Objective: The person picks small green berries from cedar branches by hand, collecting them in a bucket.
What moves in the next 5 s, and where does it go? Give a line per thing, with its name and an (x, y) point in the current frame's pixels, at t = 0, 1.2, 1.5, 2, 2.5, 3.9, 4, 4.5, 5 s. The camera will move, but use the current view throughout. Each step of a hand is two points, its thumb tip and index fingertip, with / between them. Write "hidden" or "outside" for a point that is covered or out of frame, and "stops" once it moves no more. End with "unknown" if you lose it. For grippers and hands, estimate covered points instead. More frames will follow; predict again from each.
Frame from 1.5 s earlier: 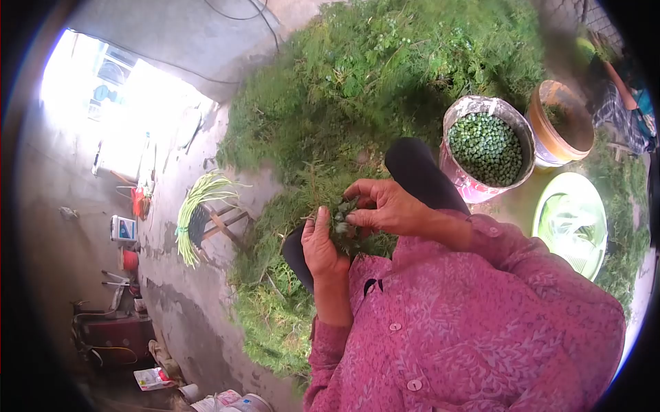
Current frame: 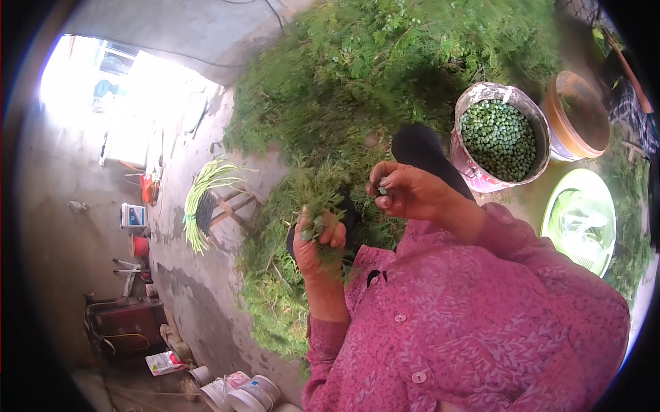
small cedar sprig with berries: (320, 206) (335, 206) (347, 198) (351, 196) (356, 193) hidden hidden hidden hidden
left hand: (301, 213)/(312, 216) (316, 199)/(333, 192) (328, 191)/(340, 183) (336, 197)/(349, 193) (339, 198)/(352, 196) (297, 193)/(283, 185) (330, 178)/(318, 166) (338, 170)/(331, 156) (340, 169)/(336, 153)
right hand: (383, 179)/(378, 176) (495, 137)/(495, 126) (387, 208)/(377, 187) (368, 219)/(351, 206) (362, 219)/(353, 214) (380, 114)/(378, 99) (367, 119)/(364, 108) (385, 143)/(385, 138) (399, 160)/(400, 159)

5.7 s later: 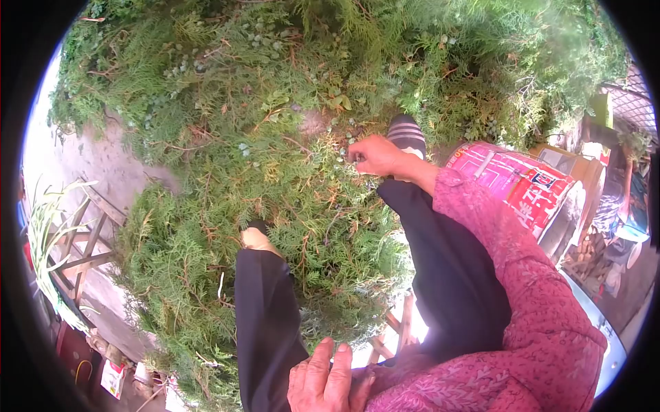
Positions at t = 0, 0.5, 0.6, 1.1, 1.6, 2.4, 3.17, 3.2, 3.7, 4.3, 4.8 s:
handful of green cedar berries: hidden hidden (366, 124) (355, 135) (363, 134) (364, 126) (335, 119) (332, 120) hidden hidden (353, 141)
right hand: (359, 167)/(349, 155) (358, 139)/(350, 134) (358, 137)/(355, 133) (352, 144)/(352, 133) (365, 121)/(355, 128) (357, 114)/(352, 114) (330, 128)/(331, 122) (329, 129)/(330, 121) (364, 93)/(364, 102) (364, 103)/(368, 107) (343, 147)/(345, 143)

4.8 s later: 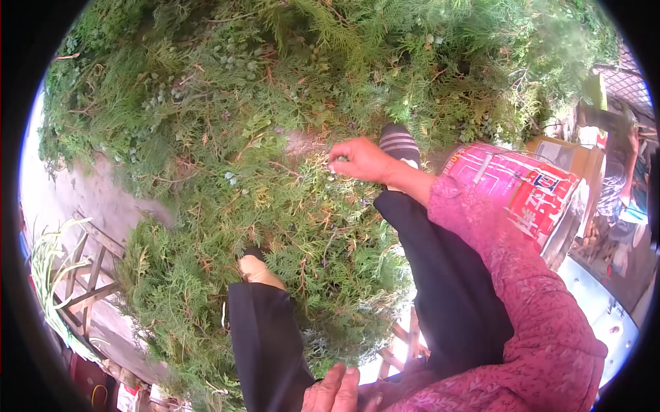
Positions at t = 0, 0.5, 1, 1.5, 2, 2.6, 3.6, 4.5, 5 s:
handful of green cedar berries: (341, 159) (355, 175) (339, 168) (331, 174) (330, 181) (330, 187) hidden (614, 238) hidden
left hand: (372, 399)/(353, 373) (370, 401)/(352, 374) (374, 398)/(356, 369) (373, 398)/(353, 368) (370, 399)/(351, 371) (370, 398)/(353, 369) (367, 399)/(349, 373) outside/(365, 408) outside
right hand: (332, 167)/(333, 161) (343, 171)/(340, 170) (336, 178)/(333, 173) (327, 184)/(325, 178) (335, 196)/(336, 188) (330, 196)/(327, 190) (290, 207)/(291, 207) (603, 239)/(609, 216) (442, 235)/(448, 210)

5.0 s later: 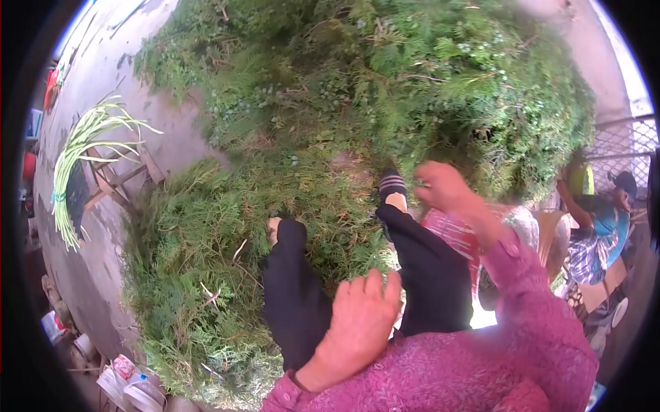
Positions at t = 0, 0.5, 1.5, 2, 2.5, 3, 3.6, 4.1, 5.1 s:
fan-shaped cedar sprig with berries: hidden (322, 150) (375, 346) outside outside outside outside outside outside
left hand: (389, 306)/(387, 280) (364, 292)/(360, 259) (389, 369)/(379, 352) outside outside outside outside outside outside
right hand: (417, 189)/(421, 179) (318, 171)/(327, 171) (373, 376)/(384, 365) (465, 401)/(467, 370) outside outside/(397, 398) outside outside outside

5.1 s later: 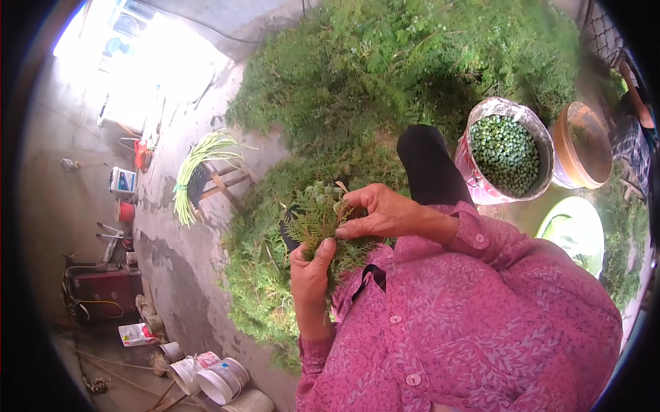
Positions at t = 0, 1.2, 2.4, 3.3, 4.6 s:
fan-shaped cedar sprig with berries: (324, 221) (322, 232) (290, 234) (313, 235) (318, 218)
left hand: (331, 242)/(332, 231) (320, 248)/(317, 235) (287, 240)/(297, 248) (293, 237)/(312, 263) (328, 236)/(329, 229)
right hand: (342, 238)/(332, 226) (366, 199)/(360, 199) (500, 147)/(499, 142) (342, 245)/(323, 240) (481, 112)/(477, 106)

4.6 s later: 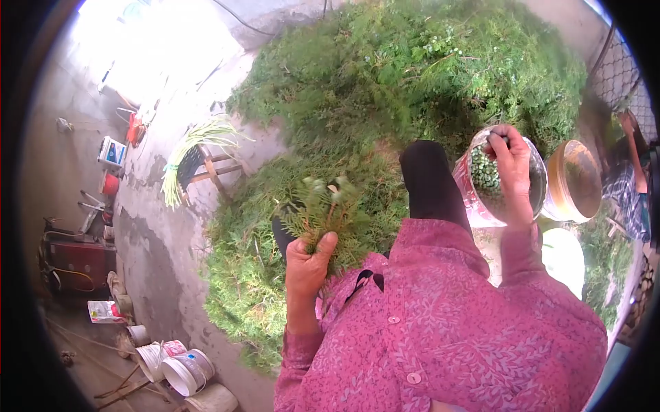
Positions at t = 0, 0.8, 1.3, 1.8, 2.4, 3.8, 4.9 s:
fan-shaped cedar sprig with berries: (325, 216) (346, 244) (346, 275) (278, 238) (257, 229) hidden hidden
large leafy cedar branch: hidden hidden hidden hidden hidden (325, 119) (339, 105)
left hand: (333, 235)/(334, 229) (350, 257)/(354, 241) (340, 282)/(351, 270) (280, 265)/(283, 243) (246, 255)/(235, 230) (334, 133)/(326, 122) (319, 139)/(309, 130)
right hand: (492, 137)/(489, 131) (358, 235)/(329, 208) (364, 257)/(351, 249) (447, 158)/(447, 160) (506, 170)/(506, 168) (347, 145)/(346, 146) (353, 81)/(355, 86)

